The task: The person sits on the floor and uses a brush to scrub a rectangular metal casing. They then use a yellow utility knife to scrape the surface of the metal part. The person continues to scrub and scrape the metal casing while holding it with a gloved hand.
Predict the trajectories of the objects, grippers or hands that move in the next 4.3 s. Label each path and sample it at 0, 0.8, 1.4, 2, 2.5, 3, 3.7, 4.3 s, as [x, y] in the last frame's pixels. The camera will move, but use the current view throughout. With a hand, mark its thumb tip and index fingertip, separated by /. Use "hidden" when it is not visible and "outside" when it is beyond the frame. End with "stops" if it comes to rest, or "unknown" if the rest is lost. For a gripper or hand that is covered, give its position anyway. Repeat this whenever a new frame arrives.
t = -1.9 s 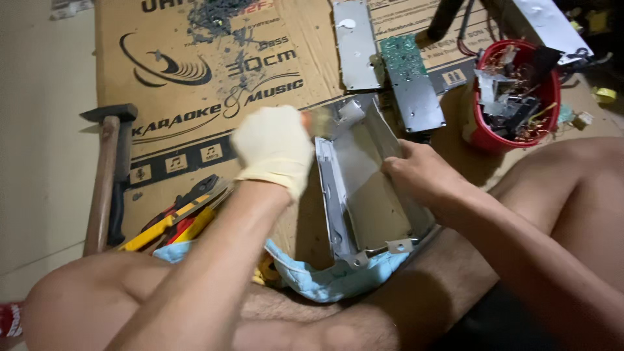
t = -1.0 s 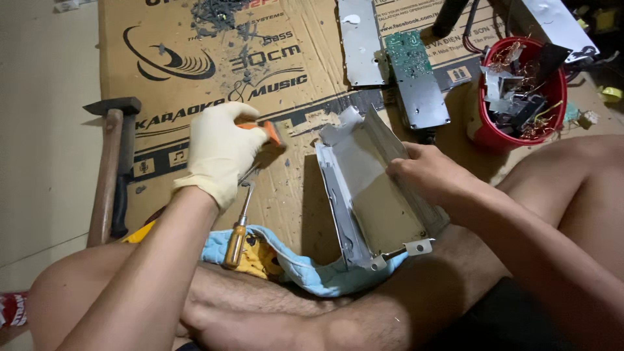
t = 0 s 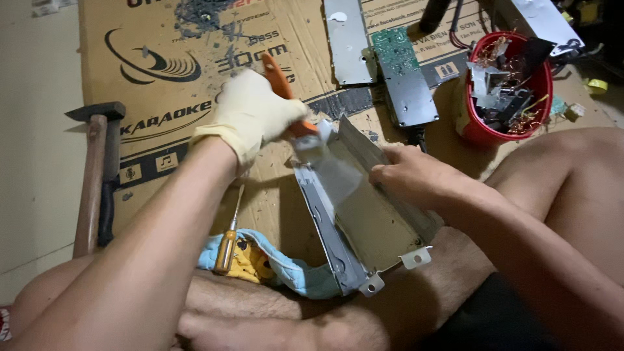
rectangular metal casing: [359, 205] [361, 204] [359, 201] [356, 195] [346, 197] [356, 191] [355, 194] [360, 195]
orange-handled paintbrush: [294, 112] [265, 103] [273, 113] [257, 118] [255, 110] [271, 113] [242, 110] [283, 110]
left hand: [301, 114]/[281, 105] [266, 110]/[267, 119] [276, 109]/[263, 122] [265, 117]/[257, 118] [266, 106]/[254, 109] [273, 107]/[268, 109] [249, 116]/[247, 115] [292, 110]/[282, 123]
right hand: [367, 177]/[368, 174] [370, 177]/[373, 171] [374, 172]/[367, 157] [376, 171]/[367, 165] [363, 182]/[357, 173] [377, 178]/[369, 174] [373, 183]/[365, 172] [385, 172]/[369, 170]

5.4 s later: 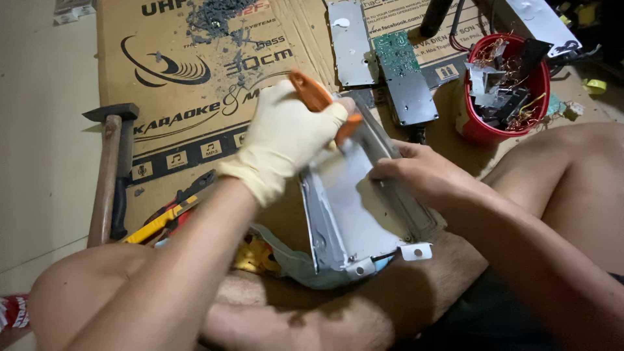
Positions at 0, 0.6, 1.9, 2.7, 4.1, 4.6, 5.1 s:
rectangular metal casing: [363, 195] [356, 185] [346, 187] [344, 193] stops
orange-handled paintbrush: [330, 109] [290, 154] [247, 155] stops
amber-handled screwdriver: [237, 223] [237, 223] [294, 191] hidden [310, 194] stops
left hand: [348, 104]/[345, 124] [288, 137]/[288, 147] [289, 203]/[296, 198] [310, 223]/[316, 213] [305, 220]/[310, 198] [312, 180]/[318, 176] [305, 224]/[314, 216]
right hand: [374, 171]/[365, 161] [380, 175]/[366, 157] [367, 185]/[372, 166] [363, 158]/[365, 168] [362, 210]/[351, 196] [346, 212]/[344, 194] [361, 188]/[363, 155]

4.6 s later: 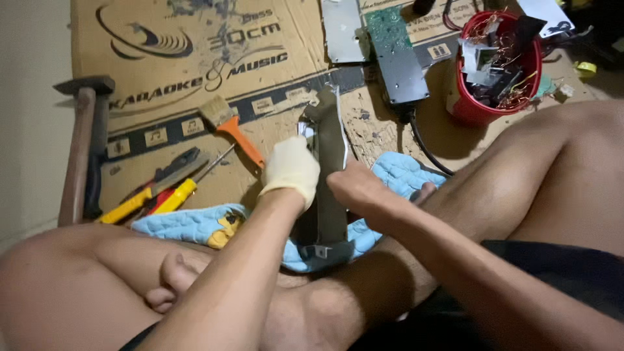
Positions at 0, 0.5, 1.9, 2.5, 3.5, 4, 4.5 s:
left hand: [300, 156]/[306, 152] [291, 199]/[301, 192] [294, 192]/[303, 184] [297, 200]/[303, 187] [308, 187]/[315, 185] [306, 164]/[308, 162] [309, 171]/[306, 163]
right hand: [334, 186]/[333, 169] [350, 161]/[353, 128] [345, 163]/[353, 133] [342, 165]/[347, 134] [346, 166]/[352, 135] stops

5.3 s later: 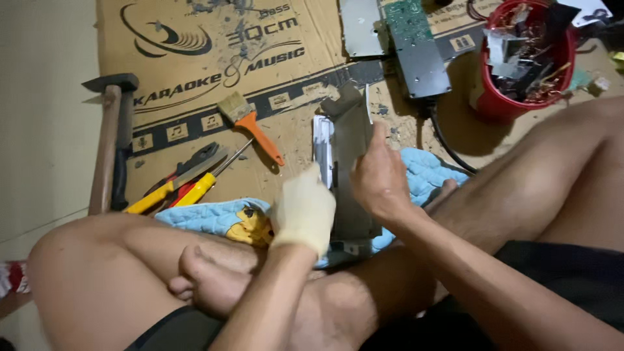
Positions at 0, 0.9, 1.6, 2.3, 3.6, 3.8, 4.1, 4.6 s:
rectangular metal casing: [346, 168] [350, 166] [348, 166] [347, 166] [360, 159] [359, 158] [362, 157] [353, 162]
amber-handled screwdriver: hidden [313, 169] [315, 165] [317, 160] [311, 163] [312, 160] [301, 147] [320, 164]
left hand: [315, 187]/[326, 178] [302, 194]/[312, 173] [305, 184]/[320, 173] [312, 185]/[319, 168] [305, 170]/[313, 157] [306, 168]/[314, 154] [290, 165]/[303, 147] [313, 190]/[320, 174]
right hand: [364, 162]/[371, 131] [368, 162]/[378, 130] [361, 154]/[368, 132] [368, 158]/[375, 129] [379, 147]/[379, 119] [380, 147]/[379, 117] [384, 140]/[382, 104] [385, 150]/[378, 126]

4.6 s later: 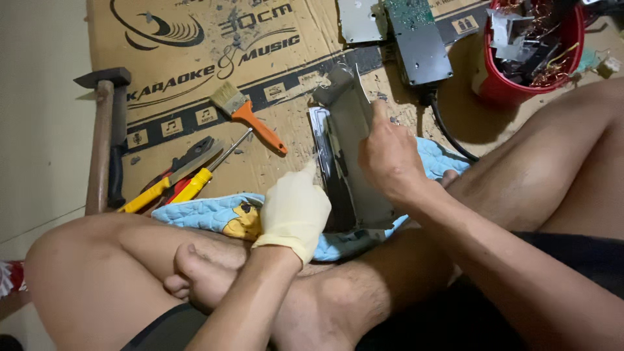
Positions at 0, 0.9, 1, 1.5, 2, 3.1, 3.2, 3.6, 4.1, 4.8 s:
rectangular metal casing: [349, 156] [346, 154] [344, 152] [345, 153] [354, 153] [337, 159] [335, 160] [340, 164] stops
left hand: [309, 186]/[316, 169] [315, 185]/[317, 167] [315, 179]/[314, 161] [317, 172]/[318, 161] [318, 180]/[319, 159] [312, 181]/[312, 161] [313, 183]/[312, 164] [309, 198]/[308, 173] [311, 184]/[312, 168] [317, 183]/[313, 173]
right hand: [382, 142]/[374, 118] [377, 150]/[370, 112] [377, 153]/[369, 112] [378, 152]/[370, 102] [377, 147]/[385, 118] [353, 158]/[360, 142] [346, 169]/[355, 138] [356, 173]/[360, 130] stops

